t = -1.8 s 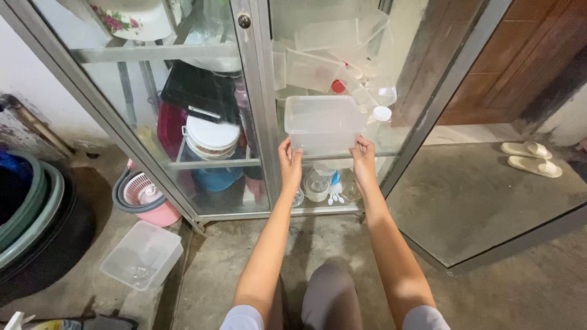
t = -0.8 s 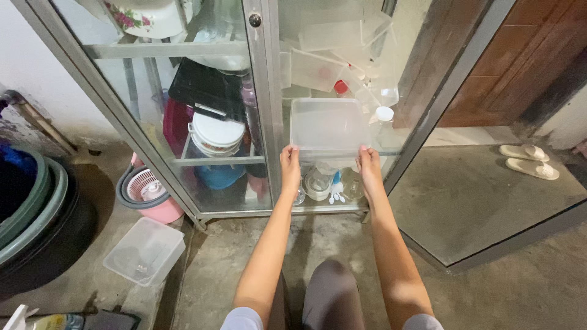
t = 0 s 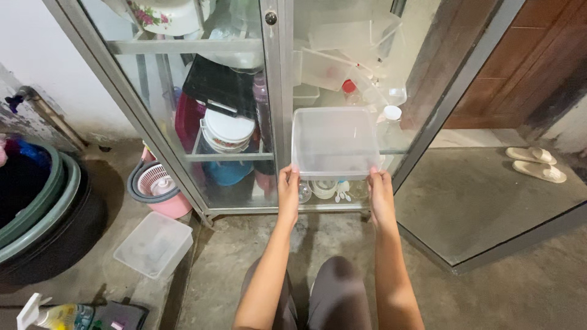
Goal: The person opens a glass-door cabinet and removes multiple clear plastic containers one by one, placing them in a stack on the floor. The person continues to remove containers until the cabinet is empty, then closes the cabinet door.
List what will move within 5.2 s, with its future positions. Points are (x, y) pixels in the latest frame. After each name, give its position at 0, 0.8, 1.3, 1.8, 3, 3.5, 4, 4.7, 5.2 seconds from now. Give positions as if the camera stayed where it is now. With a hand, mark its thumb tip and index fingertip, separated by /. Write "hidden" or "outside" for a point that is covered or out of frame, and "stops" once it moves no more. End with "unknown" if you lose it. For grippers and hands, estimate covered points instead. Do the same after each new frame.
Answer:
clear square plastic container: (336, 142) (310, 163) (258, 173) (206, 191) (149, 238) (151, 241) (151, 242) (155, 242) (155, 237)
left hand: (294, 170)/(297, 168) (271, 200)/(271, 192) (225, 217)/(226, 208) (186, 242)/(184, 234) (156, 280)/(151, 278) (161, 280)/(156, 279) (163, 280)/(158, 280) (159, 277)/(161, 273) (174, 265)/(170, 269)
right hand: (375, 170)/(370, 171) (357, 197)/(354, 194) (308, 197)/(308, 201) (263, 204)/(260, 202) (193, 226)/(193, 217) (193, 229)/(193, 220) (188, 228)/(188, 220) (193, 223)/(195, 228) (187, 224)/(192, 224)

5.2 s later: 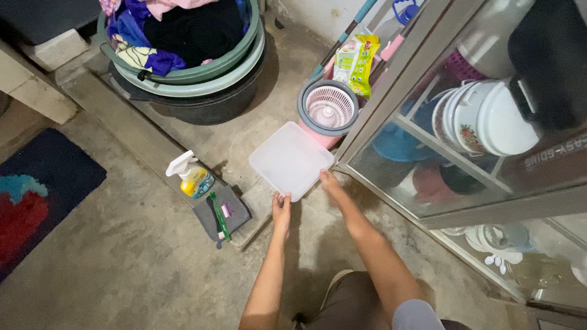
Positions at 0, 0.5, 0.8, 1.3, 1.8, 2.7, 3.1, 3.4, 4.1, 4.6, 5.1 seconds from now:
left hand: (288, 195)/(278, 192) (293, 189)/(278, 186) (305, 189)/(289, 183) (375, 206)/(367, 191) (474, 244)/(471, 222) outside outside outside outside outside outside
right hand: (319, 167)/(319, 167) (331, 173)/(328, 172) (351, 185)/(345, 182) (407, 212)/(400, 199) (502, 250)/(487, 228) outside outside outside outside outside outside

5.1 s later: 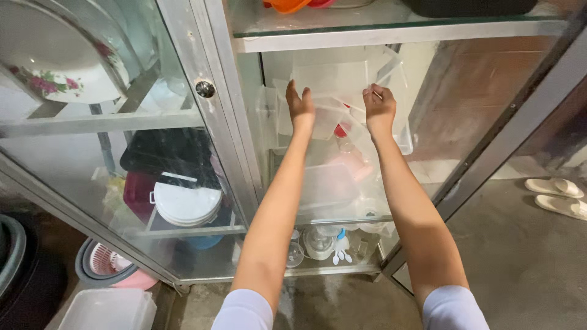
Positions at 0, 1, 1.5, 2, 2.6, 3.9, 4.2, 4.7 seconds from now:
clear square plastic container: (330, 81) (356, 139) (349, 202) (327, 253) (313, 278) (272, 280) (253, 286) (214, 291)
left hand: (306, 88)/(290, 79) (309, 161)/(295, 132) (284, 182)/(276, 155) (265, 210)/(259, 191) (241, 256)/(247, 205) (189, 295)/(201, 255) (172, 308)/(184, 272) outside/(156, 288)
right hand: (366, 90)/(373, 87) (410, 163)/(422, 151) (416, 182)/(419, 179) (399, 200)/(400, 207) (386, 215)/(391, 230) (359, 278)/(339, 247) (341, 282)/(322, 250) (289, 285)/(278, 256)

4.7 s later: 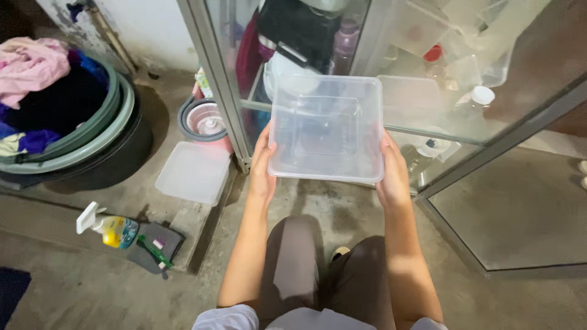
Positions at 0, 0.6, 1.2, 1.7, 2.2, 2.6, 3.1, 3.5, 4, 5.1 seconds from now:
clear square plastic container: (327, 128) (259, 142) (187, 154) (172, 166) (181, 170) (186, 169) (186, 168) (186, 168) (189, 163) (189, 163)
left hand: (272, 145)/(274, 122) (222, 173)/(217, 153) (173, 191)/(163, 179) (169, 202)/(161, 199) (190, 201)/(176, 200) (198, 199)/(182, 197) (201, 193)/(183, 193) (200, 191)/(183, 193) (194, 193)/(179, 195) (286, 160)/(287, 147)
right hand: (384, 140)/(374, 123) (329, 146)/(313, 147) (257, 150)/(253, 144) (224, 159)/(230, 144) (228, 159)/(229, 147) (227, 156)/(230, 145) (221, 158)/(224, 145) (219, 163)/(224, 150) (231, 168)/(236, 159) (324, 153)/(325, 139)

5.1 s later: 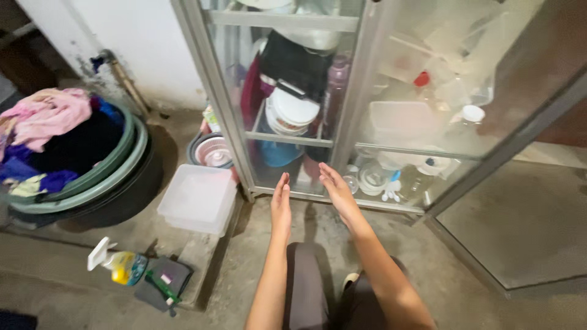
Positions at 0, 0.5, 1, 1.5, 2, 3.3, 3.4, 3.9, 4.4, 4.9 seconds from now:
clear square plastic container: (402, 58) (402, 58) (402, 58) (402, 58) (402, 58) (398, 57) (400, 55) (400, 55) (401, 53) (417, 46)
left hand: (286, 186)/(286, 174) (346, 163)/(346, 148) (388, 134)/(385, 120) (398, 90)/(390, 82) (399, 79)/(383, 68) (405, 53)/(381, 47) (410, 59)/(387, 51) (403, 64)/(392, 51) (399, 69)/(392, 55) (408, 68)/(402, 60)
right hand: (322, 178)/(322, 165) (374, 159)/(372, 146) (411, 132)/(405, 123) (424, 94)/(415, 91) (430, 70)/(421, 78) (438, 58)/(423, 66) (432, 58)/(421, 67) (427, 64)/(423, 66) (424, 64)/(414, 67) (438, 61)/(430, 59)

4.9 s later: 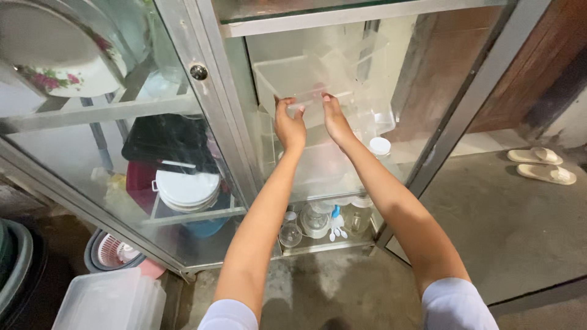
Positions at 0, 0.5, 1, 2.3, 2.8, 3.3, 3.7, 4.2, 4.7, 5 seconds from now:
clear square plastic container: (301, 88) (310, 101) (322, 119) (315, 210) (277, 241) (200, 279) (167, 292) (148, 290) (116, 292) (100, 290)
left hand: (302, 109)/(293, 102) (305, 128)/(296, 121) (302, 150)/(293, 143) (260, 249)/(265, 228) (231, 293)/(224, 263) outside/(158, 318) outside outside outside outside
right hand: (327, 97)/(323, 93) (338, 123)/(336, 108) (388, 128)/(395, 116) (375, 248)/(373, 220) (338, 276)/(335, 248) (258, 298)/(251, 272) (228, 291)/(222, 269) (208, 277)/(206, 265) (176, 264)/(175, 252) (152, 266)/(156, 254)

